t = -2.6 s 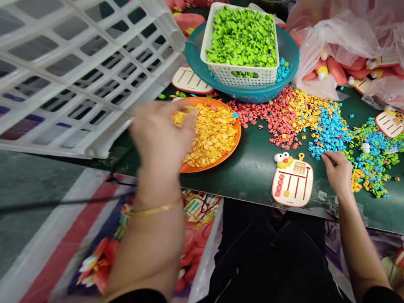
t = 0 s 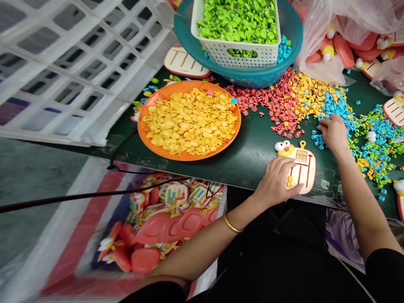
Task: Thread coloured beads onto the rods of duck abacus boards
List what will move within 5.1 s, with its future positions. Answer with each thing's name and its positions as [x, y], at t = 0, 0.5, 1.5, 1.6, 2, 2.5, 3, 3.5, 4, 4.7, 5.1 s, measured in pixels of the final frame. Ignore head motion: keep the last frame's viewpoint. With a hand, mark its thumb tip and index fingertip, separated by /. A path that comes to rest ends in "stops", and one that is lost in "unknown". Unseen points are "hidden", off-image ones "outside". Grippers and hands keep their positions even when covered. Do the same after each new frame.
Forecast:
left hand: [303, 185]/[298, 164] [298, 182]/[307, 169] [300, 179]/[298, 165] [299, 179]/[299, 165] [299, 177]/[308, 165] [304, 183]/[308, 169] [302, 180]/[313, 168] [305, 179]/[302, 175] [307, 179]/[311, 166] [306, 176]/[301, 166] [307, 176]/[308, 167]
right hand: [319, 123]/[317, 126] [315, 156]/[312, 158] [307, 167]/[299, 162] [306, 168]/[295, 166] [314, 149]/[312, 151] [311, 166]/[302, 164] [315, 155]/[310, 153] [312, 156]/[304, 148] [313, 166]/[303, 156] [305, 158]/[297, 159] [316, 146]/[311, 146]

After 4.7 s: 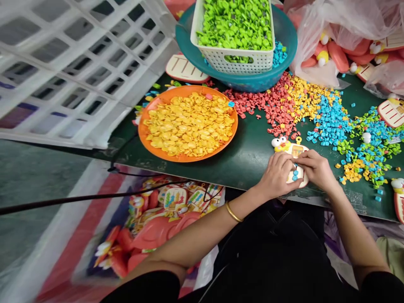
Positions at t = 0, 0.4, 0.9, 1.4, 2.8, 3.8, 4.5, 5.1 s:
left hand: [302, 178]/[297, 168] [303, 178]/[303, 169] [303, 178]/[302, 168] [308, 179]/[314, 165] [311, 189]/[309, 151] [312, 187]/[314, 157] [312, 189]/[319, 163] [313, 188]/[317, 159]
right hand: [301, 160]/[293, 161] [312, 149]/[307, 149] [307, 154]/[300, 157] [348, 149]/[344, 151] [312, 160]/[304, 155] [338, 146]/[332, 145] [323, 149]/[317, 147] [324, 159]/[316, 158]

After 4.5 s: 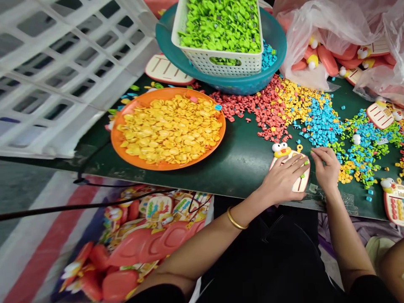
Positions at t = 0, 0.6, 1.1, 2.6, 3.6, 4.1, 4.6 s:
cream duck abacus board: [292, 172] [292, 172] [291, 171] [291, 175] [285, 191] hidden hidden
cream duck abacus board: [380, 115] [380, 115] [380, 115] [380, 115] [380, 115] [378, 108] [340, 138]
left hand: [305, 193]/[311, 166] [306, 192]/[309, 163] [306, 194]/[306, 158] [306, 202]/[309, 176] [281, 186]/[263, 156] unknown
right hand: [314, 153]/[309, 150] [316, 162]/[308, 161] [308, 160]/[300, 157] [336, 183]/[335, 184] [302, 176]/[297, 170] [369, 104]/[373, 85] unknown

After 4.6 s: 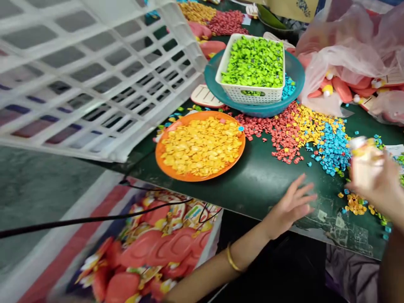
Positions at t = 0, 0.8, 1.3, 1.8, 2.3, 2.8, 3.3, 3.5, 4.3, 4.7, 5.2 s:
cream duck abacus board: [356, 163] [294, 204] [293, 202] [295, 200] [289, 201] stops
left hand: [305, 206]/[304, 179] [294, 220]/[295, 192] [294, 217]/[294, 188] [294, 215]/[294, 191] [283, 202]/[280, 193] [284, 206]/[293, 194] [283, 206]/[283, 194] [286, 204]/[280, 199] [285, 203]/[282, 196] [286, 202]/[281, 195] [288, 203]/[288, 190]

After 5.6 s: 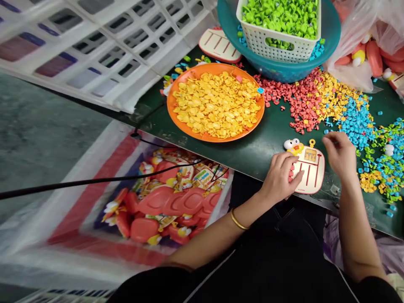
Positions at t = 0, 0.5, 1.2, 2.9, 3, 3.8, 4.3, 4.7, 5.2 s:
left hand: [302, 171]/[300, 159] [301, 172]/[307, 164] [316, 151]/[323, 143] [177, 14]/[212, 51] [162, 7]/[202, 46] [305, 171]/[304, 162] [303, 173]/[312, 161] [305, 171]/[307, 159] [305, 172]/[311, 159]
right hand: [322, 140]/[319, 137] [322, 131]/[321, 128] [331, 126]/[326, 127] [318, 139]/[314, 140] [318, 139]/[314, 140] [311, 166]/[300, 165] [320, 149]/[314, 149] [315, 146]/[306, 144] [321, 148]/[317, 148]

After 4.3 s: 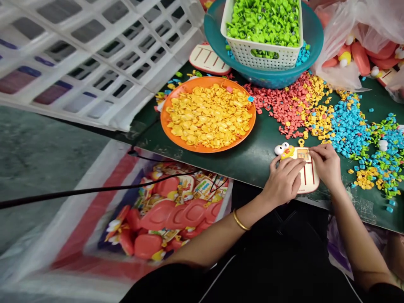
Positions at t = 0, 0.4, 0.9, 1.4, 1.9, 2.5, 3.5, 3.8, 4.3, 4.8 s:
cream duck abacus board: [302, 170] [302, 169] [301, 169] [301, 171] [294, 173] [296, 172] [298, 172] [300, 170] stops
left hand: [299, 176]/[307, 164] [301, 175]/[302, 162] [301, 175]/[306, 162] [305, 177]/[299, 170] [296, 181]/[297, 165] [298, 183]/[292, 173] [303, 178]/[297, 169] [303, 178]/[315, 165] [303, 180]/[316, 168] [306, 175]/[316, 162]
right hand: [314, 151]/[309, 152] [309, 148]/[301, 147] [316, 150]/[312, 150] [311, 160]/[304, 156] [300, 146]/[295, 148] [303, 153]/[301, 156] [309, 169]/[301, 168] [318, 125]/[313, 126] [321, 146]/[319, 145] [311, 152]/[305, 152]

